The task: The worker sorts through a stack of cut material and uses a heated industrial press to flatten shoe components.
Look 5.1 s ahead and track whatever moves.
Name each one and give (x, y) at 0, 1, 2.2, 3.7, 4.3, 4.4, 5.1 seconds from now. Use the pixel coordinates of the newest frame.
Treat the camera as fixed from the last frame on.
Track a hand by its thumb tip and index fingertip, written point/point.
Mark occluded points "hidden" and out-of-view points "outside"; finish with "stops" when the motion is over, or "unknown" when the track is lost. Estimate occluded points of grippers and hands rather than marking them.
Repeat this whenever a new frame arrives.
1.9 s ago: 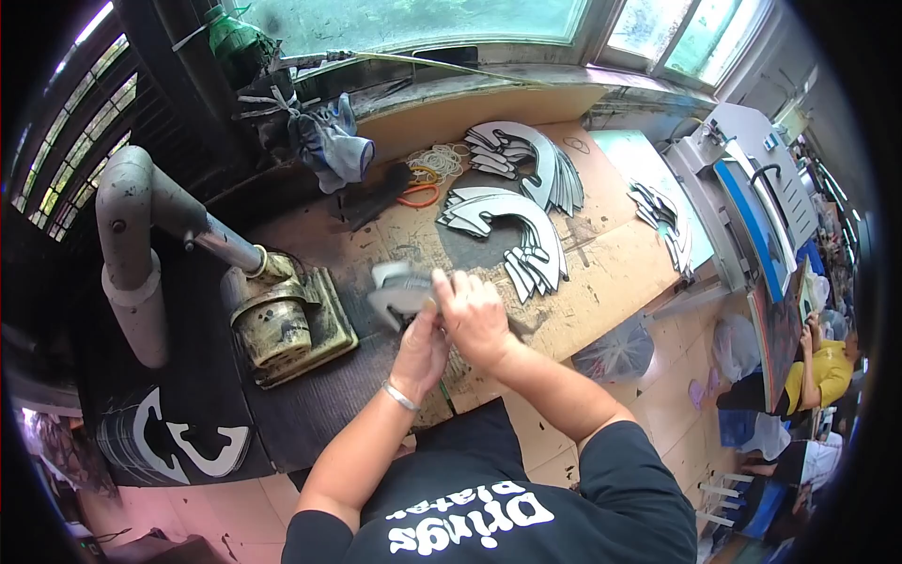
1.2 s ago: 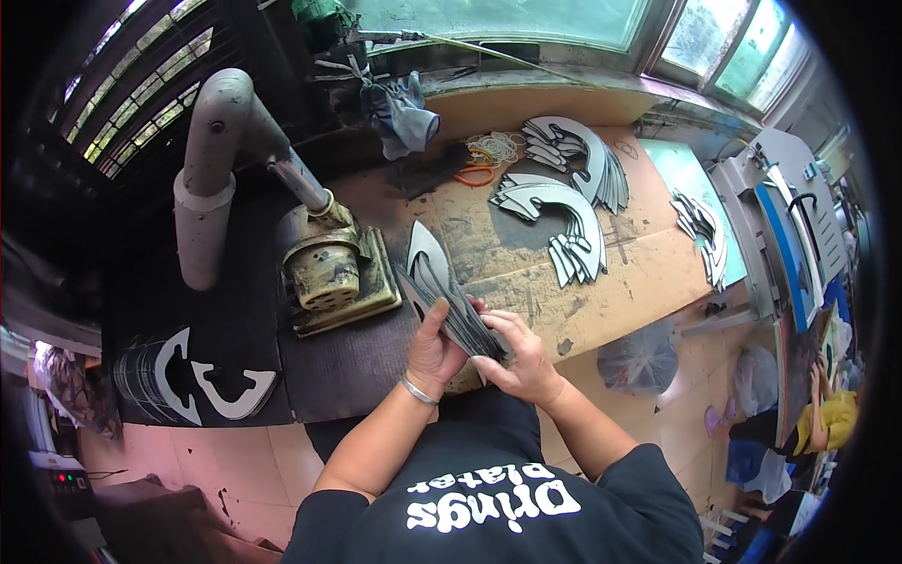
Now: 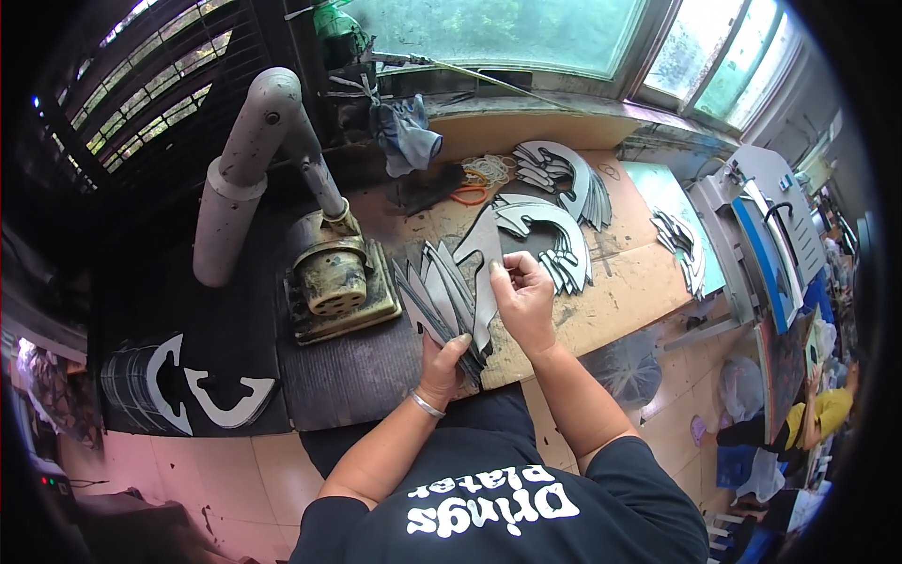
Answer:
stack of curved grey shoe pieces: (443, 303) (424, 316) (423, 295) (456, 320) stops
left hand: (464, 339)/(465, 307) (453, 337)/(462, 309) (455, 321)/(456, 301) (495, 362)/(495, 340) (487, 346)/(483, 324) (486, 341)/(482, 320) (473, 338)/(471, 318)
right hand: (495, 265)/(495, 270) (445, 316)/(454, 316) (469, 326)/(485, 272) (483, 286)/(479, 282) (478, 284)/(472, 284) (469, 296)/(463, 295) (479, 285)/(472, 281)

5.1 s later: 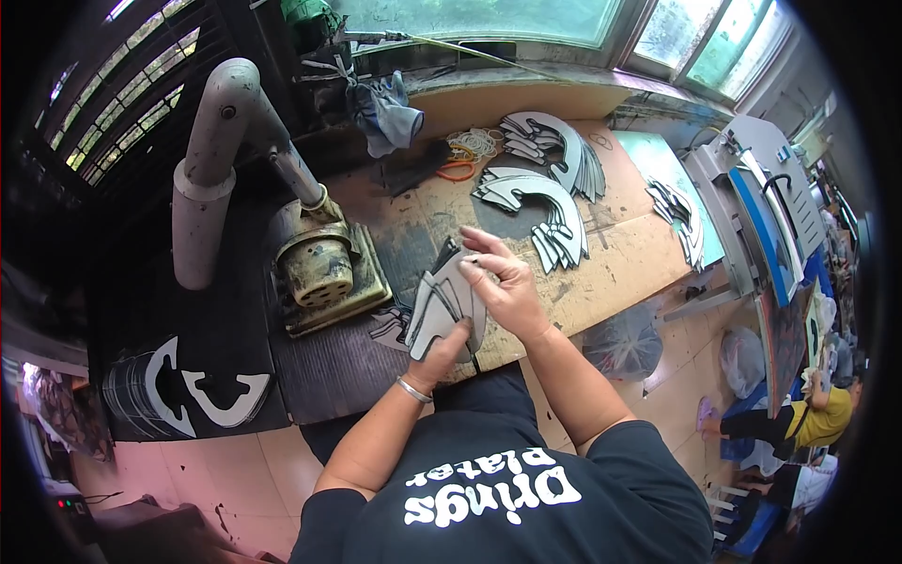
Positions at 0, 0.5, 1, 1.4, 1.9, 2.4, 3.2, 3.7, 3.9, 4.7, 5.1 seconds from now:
stack of curved grey shoe pieces: (441, 307) (403, 288) (389, 289) (456, 276) (441, 291) (444, 299) (433, 320) (447, 277) (452, 281) (462, 276) (463, 283)
single curved grey shoe piece: (462, 275) (541, 276) (642, 258) (565, 276) (521, 302) hidden hidden hidden hidden hidden hidden
left hand: (465, 321)/(462, 300) (429, 289)/(435, 282) (381, 265)/(388, 261) (495, 288)/(497, 266) (470, 302)/(477, 291) (477, 312)/(475, 288) (469, 346)/(471, 310) (477, 306)/(473, 270) (480, 304)/(482, 284) (516, 305)/(514, 289) (512, 320)/(511, 297)
right hand: (467, 267)/(459, 262) (572, 221)/(562, 231) (669, 219)/(661, 220) (569, 222)/(569, 223) (522, 233)/(523, 230) (470, 262)/(476, 264) (443, 278)/(440, 276) (469, 318)/(480, 274) (472, 318)/(473, 282) (540, 295)/(539, 272) (544, 313)/(545, 297)

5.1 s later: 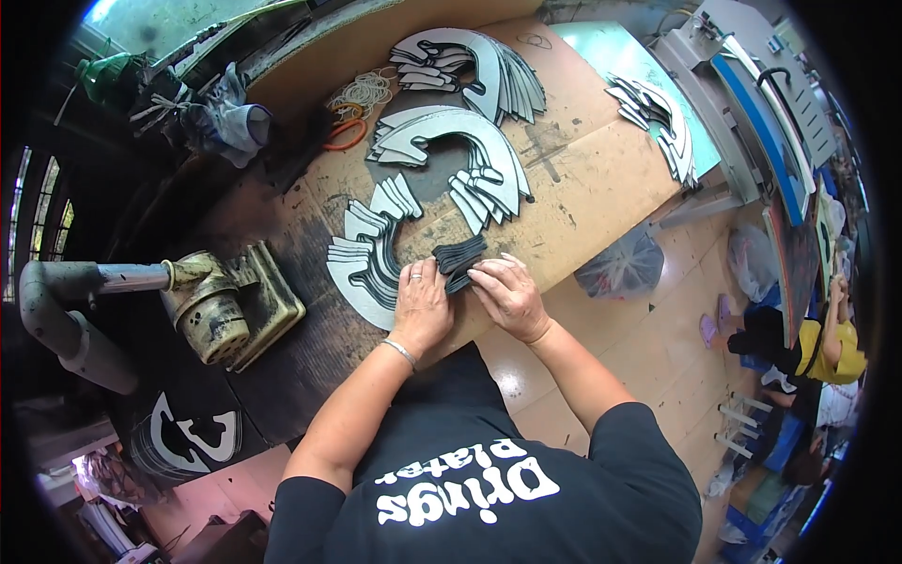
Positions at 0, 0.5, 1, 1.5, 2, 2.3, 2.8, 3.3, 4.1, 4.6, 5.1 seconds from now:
stack of curved grey shoe pieces: (375, 276) (375, 277) (374, 281) (368, 271) (388, 284) (395, 280) (378, 269) (383, 272) (409, 303) (405, 292) (391, 283)
left hand: (449, 299)/(441, 272) (447, 298)/(441, 274) (448, 293)/(439, 273) (435, 296)/(435, 256) (460, 298)/(452, 277) (468, 295)/(458, 276) (447, 286)/(443, 263) (451, 285)/(445, 268) (415, 335)/(402, 285) (389, 315)/(374, 291) (381, 295)/(349, 287)
right hand: (480, 289)/(474, 272) (469, 278)/(468, 268) (470, 278)/(468, 245) (466, 286)/(459, 255) (494, 284)/(496, 224) (489, 291)/(476, 241) (463, 280)/(464, 236) (467, 277)/(466, 235) (484, 293)/(468, 272) (468, 289)/(464, 274) (468, 282)/(472, 273)

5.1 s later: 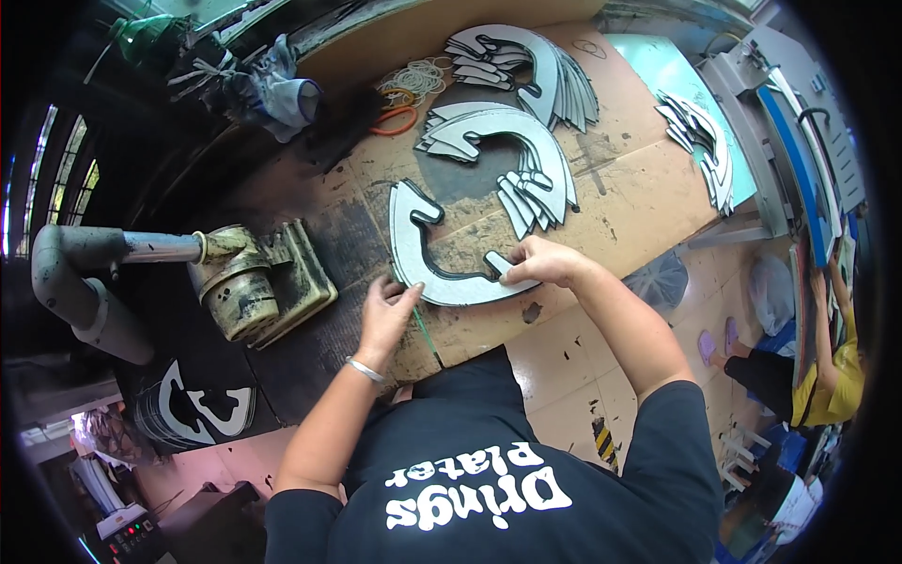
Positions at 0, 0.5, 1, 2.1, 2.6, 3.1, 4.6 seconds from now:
stack of curved grey shoe pieces: (430, 275) (436, 285) (432, 285) (439, 279) (399, 321) (257, 444) (167, 352)
left hand: (419, 286)/(385, 273) (428, 256)/(386, 241) (422, 234)/(393, 227) (444, 296)/(447, 279) (397, 357)/(397, 321) (272, 470)/(253, 450) (179, 357)/(167, 349)
right hand: (507, 284)/(510, 274) (497, 296)/(501, 288) (495, 296)/(499, 291) (505, 302)/(510, 286) (499, 332)/(485, 293) (331, 402)/(320, 372) (393, 332)/(390, 327)

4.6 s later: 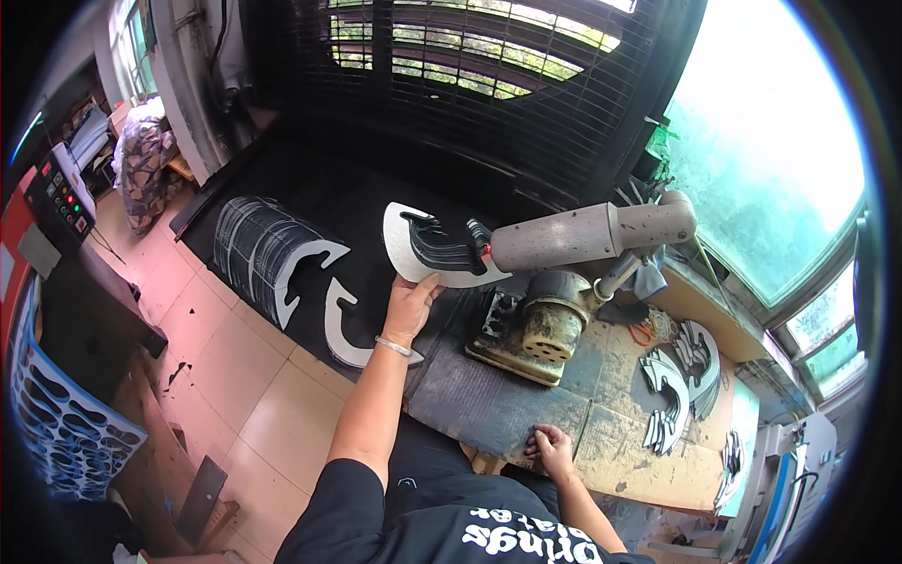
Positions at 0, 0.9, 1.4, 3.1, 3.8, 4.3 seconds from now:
stack of curved grey shoe pieces: (430, 259) (408, 249) (402, 255) (424, 265) (410, 266) (438, 274)
left hand: (436, 277)/(432, 258) (410, 269)/(403, 250) (399, 275)/(396, 257) (420, 286)/(418, 265) (405, 289)/(403, 268) (432, 294)/(431, 273)

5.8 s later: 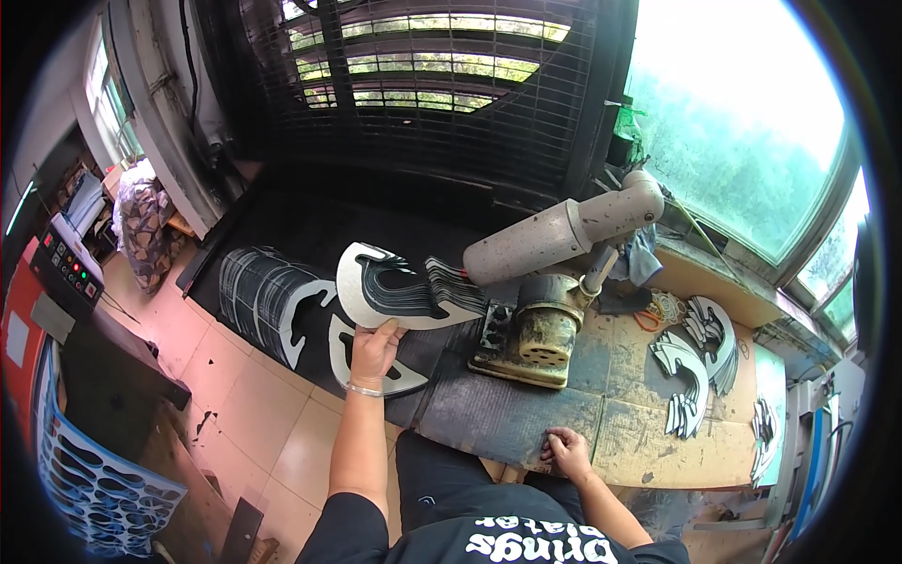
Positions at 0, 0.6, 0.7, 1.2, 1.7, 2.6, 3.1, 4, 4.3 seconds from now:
stack of curved grey shoe pieces: (395, 299) (431, 304) (431, 305) (402, 298) (393, 294) (411, 282) (420, 292) (446, 356) (450, 361)
left hand: (392, 322)/(386, 302) (424, 327)/(421, 305) (424, 327)/(422, 306) (396, 322)/(392, 303) (386, 314)/(378, 295) (429, 304)/(417, 286) (436, 318)/(426, 303) (438, 375)/(431, 359) (424, 379)/(427, 363)
right hand: (551, 437)/(547, 434) (551, 438)/(547, 435) (551, 438)/(546, 435) (550, 438)/(545, 435) (551, 439)/(546, 435) (551, 438)/(547, 435) (552, 438)/(547, 434) (470, 370)/(460, 358) (475, 371)/(460, 361)

